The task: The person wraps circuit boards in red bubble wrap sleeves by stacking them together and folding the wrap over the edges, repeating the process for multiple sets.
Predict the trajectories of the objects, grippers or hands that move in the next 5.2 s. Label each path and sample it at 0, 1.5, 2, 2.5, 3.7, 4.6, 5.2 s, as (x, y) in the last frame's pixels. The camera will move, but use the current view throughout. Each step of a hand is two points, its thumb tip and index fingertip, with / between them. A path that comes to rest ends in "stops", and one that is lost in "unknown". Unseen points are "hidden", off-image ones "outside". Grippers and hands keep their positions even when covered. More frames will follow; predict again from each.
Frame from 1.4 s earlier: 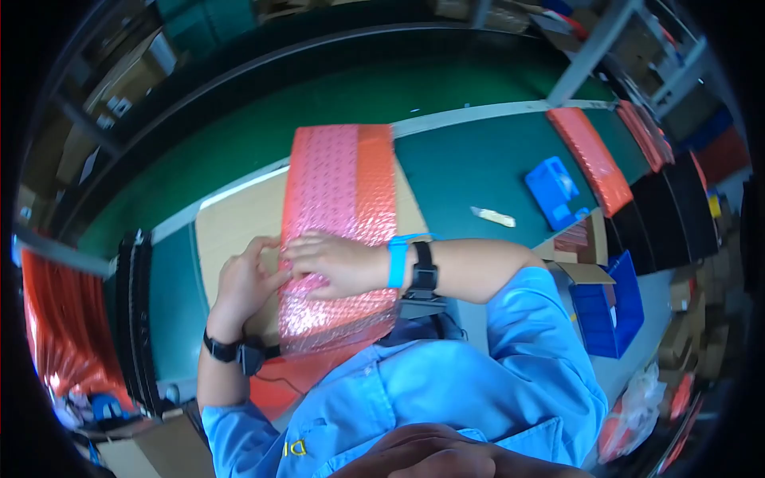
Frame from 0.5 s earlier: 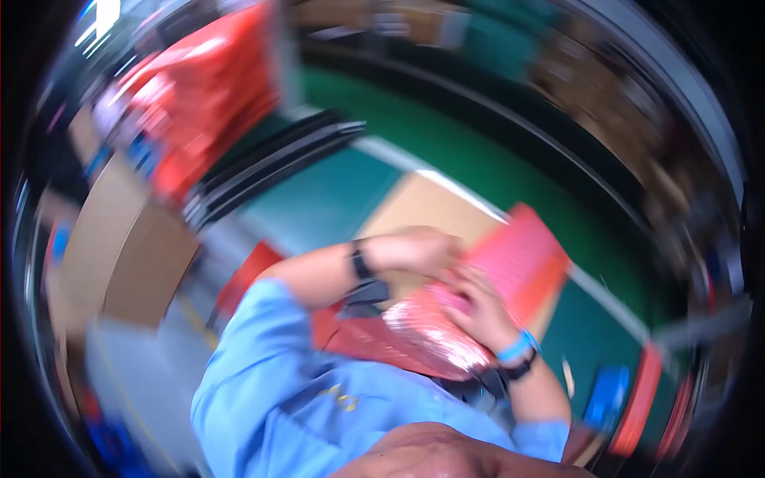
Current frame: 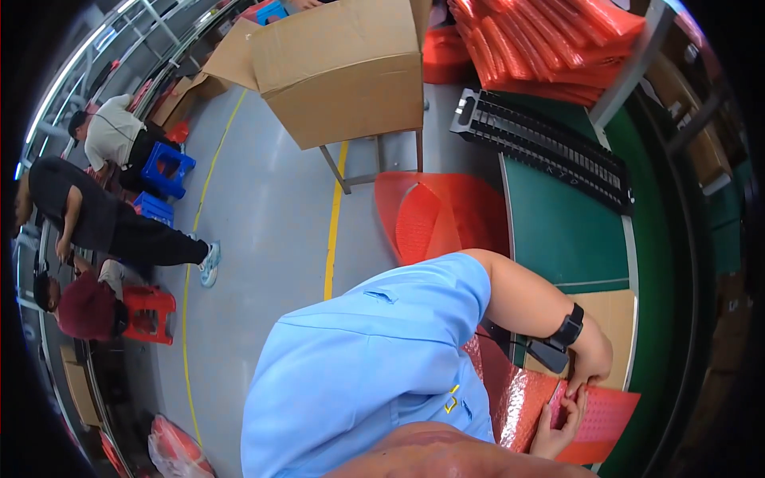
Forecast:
red bubble wrap with stacked boards: (571, 418) (580, 412) (579, 407) (576, 403) (576, 424) (575, 407) (575, 409)
right hand: (550, 408)/(560, 406) (549, 406)/(562, 403) (554, 403)/(557, 408) (554, 403)/(561, 401) (552, 419)/(558, 418) (547, 371)/(552, 375) (547, 367)/(552, 367)

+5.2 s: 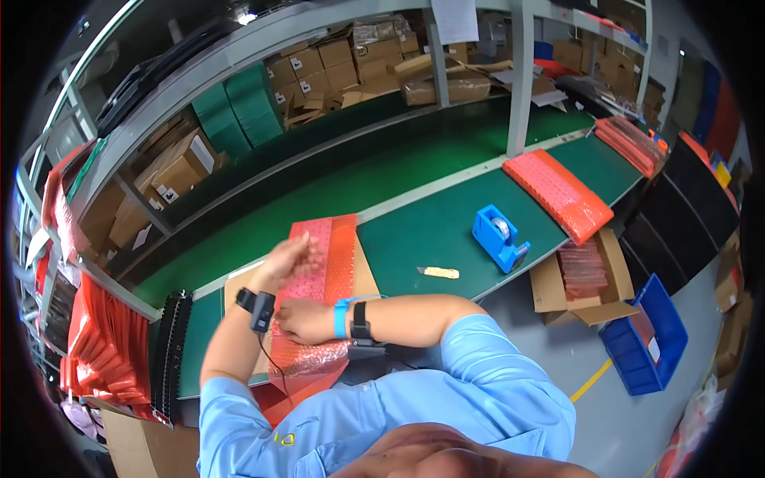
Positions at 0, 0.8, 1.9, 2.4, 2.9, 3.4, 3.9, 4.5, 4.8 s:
left hand: (305, 233)/(319, 243) (320, 261)/(326, 264) unknown
right hand: (290, 338)/(290, 333) outside outside outside outside outside unknown

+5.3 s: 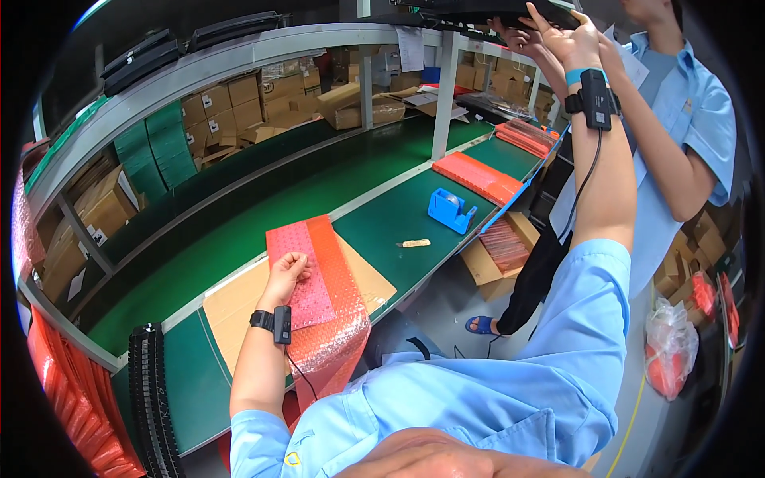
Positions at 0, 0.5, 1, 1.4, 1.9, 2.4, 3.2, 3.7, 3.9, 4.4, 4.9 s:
red bubble wrap with stacked boards: (316, 289) (315, 290) (316, 289) (315, 288) (316, 288) (317, 288) (319, 288) (312, 287) (313, 286) (304, 281) (302, 265)
black slotted plastic tray: (496, 12) (486, 16) (472, 9) (465, 7) (471, 11) (471, 11) hidden hidden hidden hidden hidden
left hand: (305, 255)/(308, 258) (303, 256)/(307, 258) (304, 256)/(307, 258) (302, 256)/(306, 258) (303, 257)/(307, 259) (304, 257)/(307, 258) (311, 254)/(314, 257) (275, 251)/(278, 252) (264, 286)/(259, 286) (132, 328)/(123, 336) (126, 341)/(106, 338)
right hand: (575, 11)/(557, 3) (567, 12)/(547, 5) (566, 8)/(522, 12) (549, 12)/(516, 21) (525, 21)/(509, 37) (522, 24)/(504, 37) (353, 316)/(338, 294) (324, 324)/(317, 318) (331, 324)/(322, 318) (335, 331)/(323, 320) (343, 329)/(333, 330)

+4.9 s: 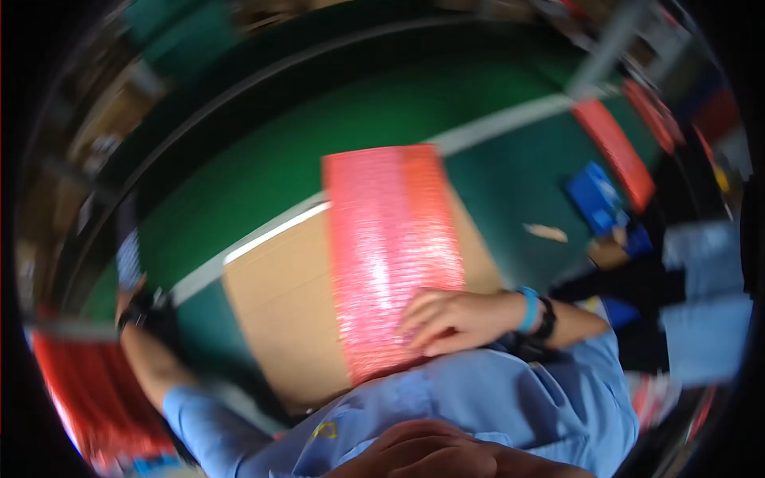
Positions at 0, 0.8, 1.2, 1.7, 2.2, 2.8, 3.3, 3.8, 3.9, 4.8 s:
red bubble wrap with stacked boards: (392, 257) (406, 265) (410, 279) (393, 248) (399, 293) (417, 331) (418, 305) (421, 312) (419, 312) (424, 294)
white keyboard circuit board: (128, 245) (142, 190) (351, 335) (585, 418) (579, 243) (400, 282) (382, 265) (373, 340) (372, 344) (380, 325)
left hand: (141, 278)/(120, 274) (138, 225)/(146, 233) (249, 349)/(276, 286) (418, 346)/(382, 322) (368, 328)/(357, 314) (368, 328)/(347, 317) (365, 327)/(341, 312) (364, 325)/(348, 309) (364, 326)/(349, 311) (364, 331)/(342, 316)
right hand: (430, 355)/(416, 350) (420, 353)/(406, 348) (410, 359)/(385, 335) (420, 343)/(390, 311) (437, 232)/(422, 220) (407, 156)/(367, 149) (405, 144)/(365, 137) (398, 156)/(376, 133) (391, 159)/(372, 137) (359, 158)/(365, 147)

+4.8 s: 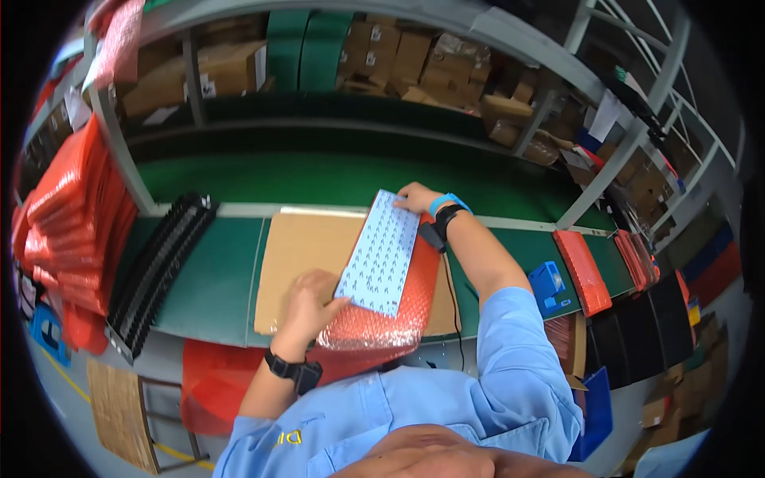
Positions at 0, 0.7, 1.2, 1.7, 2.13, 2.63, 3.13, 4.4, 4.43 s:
red bubble wrap with stacked boards: (394, 313) (419, 279) (423, 241) (397, 267) (359, 298) (371, 290) (358, 296) stops
white keyboard circuit board: (382, 252) (420, 199) (477, 171) (444, 174) (383, 215) (360, 270) (359, 275) (349, 289) (350, 286)
left hand: (345, 302)/(337, 283) (328, 290)/(332, 286) (318, 371)/(307, 360) (222, 382)/(219, 390) (298, 318)/(282, 312) (324, 318)/(324, 314) (319, 323)/(325, 326) (325, 340)/(316, 350) (325, 343)/(315, 352)
right hand: (392, 205)/(398, 203) (465, 140)/(448, 123) (536, 141)/(523, 108) (474, 130)/(465, 113) (390, 211)/(388, 197) (341, 314)/(344, 289) (328, 333)/(330, 302) (365, 234)/(377, 199) (375, 224)/(388, 193)

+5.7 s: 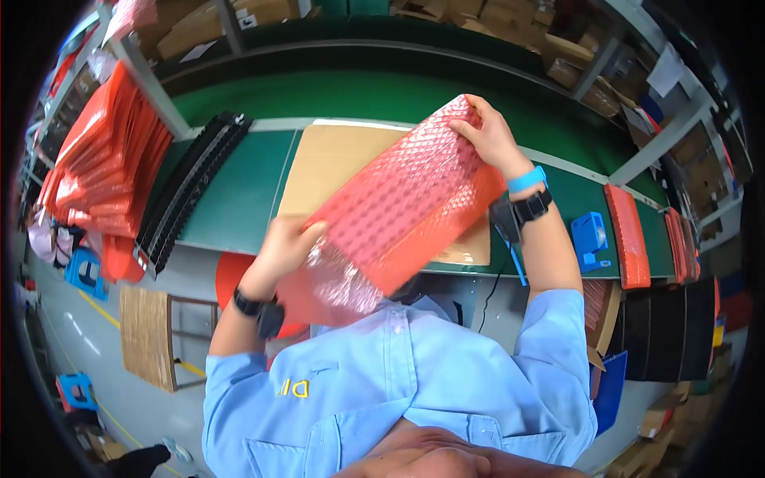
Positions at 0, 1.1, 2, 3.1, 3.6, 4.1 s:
red bubble wrap with stacked boards: (400, 209) (405, 192) (401, 187) (407, 180) stops
left hand: (325, 227)/(312, 239) (338, 231)/(316, 218) unknown
right hand: (451, 127)/(459, 103) (386, 234)/(370, 199) (363, 236)/(358, 197) (360, 232)/(354, 194) (359, 231)/(354, 194) (355, 234)/(347, 197)

